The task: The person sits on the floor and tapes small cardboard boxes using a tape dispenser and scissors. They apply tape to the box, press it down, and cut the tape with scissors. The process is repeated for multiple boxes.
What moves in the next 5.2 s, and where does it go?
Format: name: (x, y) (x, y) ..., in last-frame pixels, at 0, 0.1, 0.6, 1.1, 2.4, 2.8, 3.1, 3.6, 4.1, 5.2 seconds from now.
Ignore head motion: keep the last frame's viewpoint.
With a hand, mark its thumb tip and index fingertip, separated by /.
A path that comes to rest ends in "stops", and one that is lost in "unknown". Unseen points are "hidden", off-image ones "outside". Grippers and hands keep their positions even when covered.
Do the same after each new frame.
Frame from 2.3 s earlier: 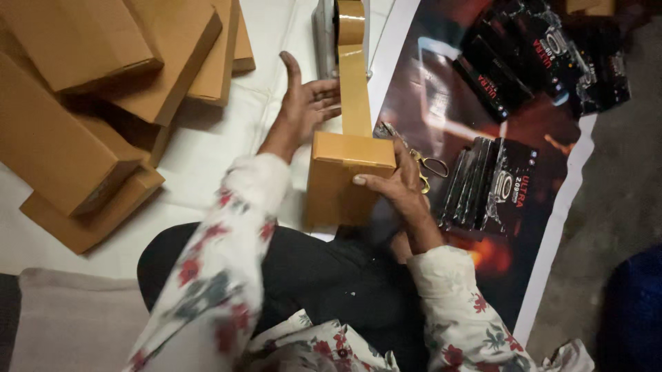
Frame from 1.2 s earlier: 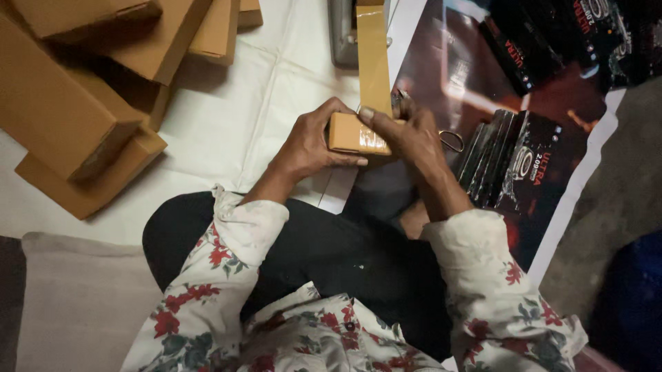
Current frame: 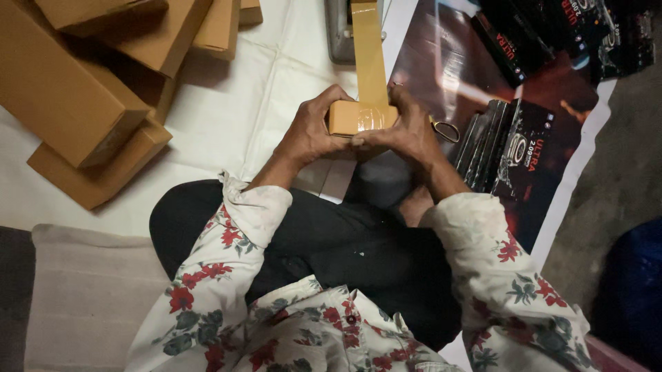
small closed cardboard box: (362, 122) (362, 121) (360, 122) (365, 122) (363, 165) (356, 167) (359, 166) (366, 166) (372, 184) (376, 198)
brown packing tape: (369, 54) (370, 53) (367, 50) (366, 52) (361, 73) (358, 76) (357, 78) (354, 81) (362, 89) (374, 105)
left hand: (368, 141)/(348, 108) (367, 142)/(347, 109) (366, 146)/(348, 110) (367, 147)/(350, 109) (324, 46)/(329, 63) (340, 112)/(345, 119) (346, 120)/(346, 120) (361, 120)/(372, 128) (341, 142)/(351, 147) (337, 157)/(336, 159)
right hand: (357, 139)/(377, 90) (356, 136)/(379, 89) (366, 97)/(375, 100) (386, 109)/(384, 103) (386, 162)/(382, 131) (382, 164)/(378, 128) (396, 144)/(389, 120) (402, 152)/(395, 128) (403, 155)/(382, 143) (413, 179)/(390, 178)

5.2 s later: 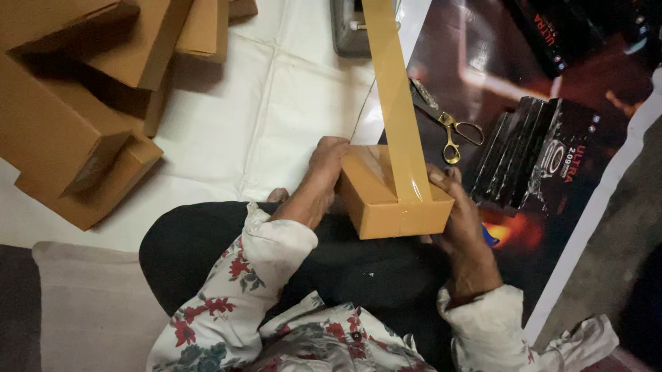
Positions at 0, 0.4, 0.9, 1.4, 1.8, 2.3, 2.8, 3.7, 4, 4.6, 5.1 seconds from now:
small closed cardboard box: (394, 192) (392, 189) (381, 194) (381, 197) (382, 197) (388, 196) (392, 201) (391, 208) stops
gold-handled scissors: (447, 121) (447, 121) (447, 121) (447, 121) (447, 121) (442, 112) (453, 127) (462, 173) (453, 173) (443, 175) (442, 172)
brown packing tape: (393, 85) (391, 87) (375, 88) (376, 87) (375, 82) (377, 80) (383, 84) (387, 96) (385, 97) (383, 100) (386, 102)
left hand: (351, 145)/(350, 146) (348, 144)/(358, 142) (359, 155)/(361, 142) (363, 144)/(370, 170) (392, 167)/(387, 174) (396, 166)/(392, 176) (400, 172)/(397, 185) (401, 186)/(398, 191) (397, 185)/(387, 198) stops
right hand: (437, 175)/(410, 171) (449, 185)/(414, 173) (394, 230)/(403, 181) (395, 228)/(397, 176) (403, 224)/(407, 168) (463, 141)/(466, 128) (461, 145)/(465, 135) (500, 203)/(481, 189) (488, 196)/(474, 190) (480, 197)/(477, 198) (481, 193)/(476, 194)

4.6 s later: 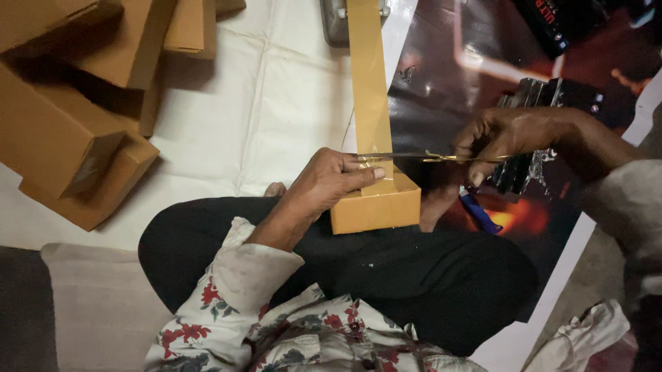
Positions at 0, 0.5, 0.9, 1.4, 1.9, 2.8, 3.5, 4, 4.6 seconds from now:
small closed cardboard box: (374, 199) (377, 199) (377, 201) (377, 199) (377, 197) (370, 195) (365, 195) (362, 179) (364, 187)
gold-handled scissors: (434, 158) (434, 155) (432, 154) (434, 157) (431, 157) (437, 153) (433, 132) stops
brown packing tape: (369, 81) (372, 84) (372, 85) (372, 84) (372, 80) (347, 39) stops
left hand: (383, 173)/(377, 182) (384, 173)/(380, 184) (385, 174)/(380, 184) (385, 172)/(382, 175) (384, 171)/(373, 188) (385, 193)/(359, 199) (374, 199)/(367, 199) (366, 204)/(361, 191) (375, 254)/(381, 213)
right hand: (474, 181)/(471, 181) (475, 176)/(471, 177) (476, 178)/(473, 179) (471, 186)/(471, 180) (469, 177)/(468, 179) (471, 159)/(463, 153) (400, 172)/(452, 141) (380, 169)/(369, 166) (380, 177)/(377, 161)

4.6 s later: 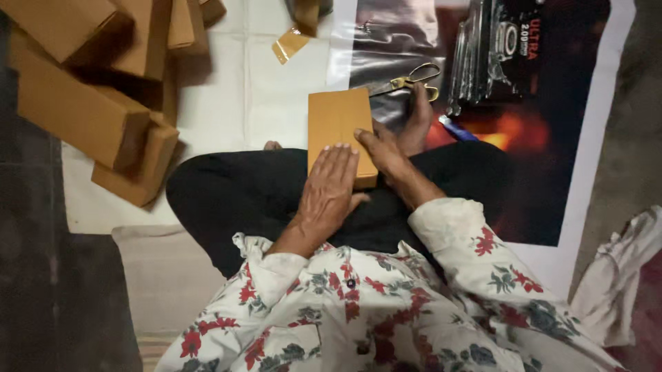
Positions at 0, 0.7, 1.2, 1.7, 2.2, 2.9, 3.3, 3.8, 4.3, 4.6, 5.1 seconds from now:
small closed cardboard box: (341, 136) (341, 101) (345, 130) (337, 143) (340, 148) (331, 147) (339, 142) (340, 143) (338, 136) (339, 139) (338, 142)
left hand: (362, 193)/(352, 147) (296, 140)/(280, 125) (297, 131)/(299, 123) (332, 131)/(265, 101) (334, 116)/(286, 79) (360, 183)/(329, 120) (414, 208)/(391, 125) (345, 155)/(311, 103) (295, 108)/(285, 109) (291, 112)/(280, 108) (285, 113)/(286, 103)
right hand: (358, 128)/(357, 117) (347, 133)/(357, 108) (396, 101)/(414, 68) (380, 129)/(413, 76) (374, 124)/(412, 77) (376, 121)/(405, 83) (404, 118)/(392, 116) (394, 115)/(402, 92) (386, 106)/(413, 71) (321, 129)/(350, 82) (344, 96)/(376, 52)

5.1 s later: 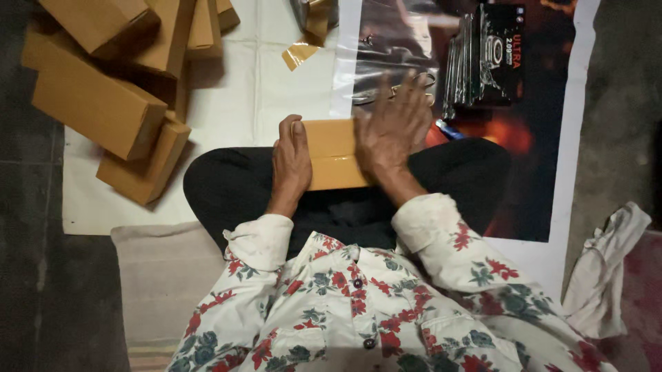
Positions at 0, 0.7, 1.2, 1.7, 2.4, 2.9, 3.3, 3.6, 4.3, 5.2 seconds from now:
small closed cardboard box: (346, 154) (347, 151) (348, 152) (355, 181) (364, 168) (356, 166) (370, 164) (356, 167) (347, 164) (241, 84)
left hand: (298, 124)/(298, 117) (297, 123)/(296, 116) (302, 123)/(294, 114) (276, 163)/(294, 127) (314, 159)/(304, 145) (313, 160)/(296, 142) (316, 161)/(299, 140) (313, 158)/(296, 139) (316, 157)/(291, 145) (230, 100)/(234, 110)
right hand: (353, 111)/(384, 73) (394, 103)/(417, 82) (404, 99)/(411, 91) (431, 188)/(410, 148) (332, 163)/(358, 125) (369, 107)/(400, 74) (311, 129)/(333, 85) (363, 101)/(389, 73) (389, 105)/(398, 99) (403, 101)/(389, 109)

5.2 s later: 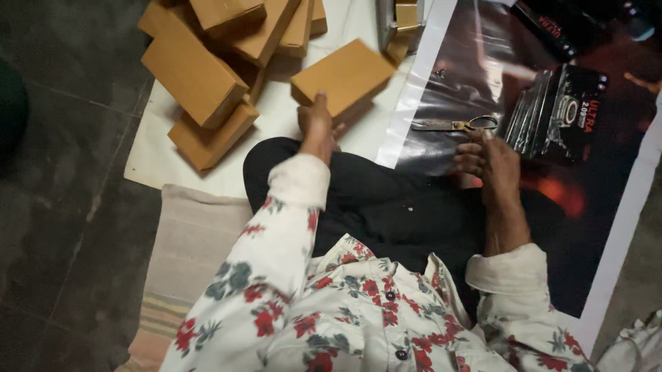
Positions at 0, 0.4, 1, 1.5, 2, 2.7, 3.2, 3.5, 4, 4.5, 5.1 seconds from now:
small closed cardboard box: (342, 81) (310, 89) (323, 79) stops
cardboard box with white contents: hidden hidden hidden hidden hidden hidden hidden hidden hidden (561, 49) (440, 163)
left hand: (320, 93)/(317, 104) (314, 94)/(293, 100) (345, 103)/(329, 88) (258, 136)/(257, 134) (284, 232)/(277, 213) (267, 222)/(257, 212) (264, 220)/(249, 210) (243, 222)/(224, 216) (223, 226)/(203, 223) unknown
right hand: (487, 132)/(468, 136) (475, 131)/(469, 132) (459, 133)/(459, 130) (570, 156)/(558, 157) (501, 321)/(505, 307) (461, 157)/(473, 155) (506, 141)/(516, 142) (541, 122)/(551, 125) (617, 64)/(625, 70) (627, 29)/(628, 37) (467, 224)/(465, 214)

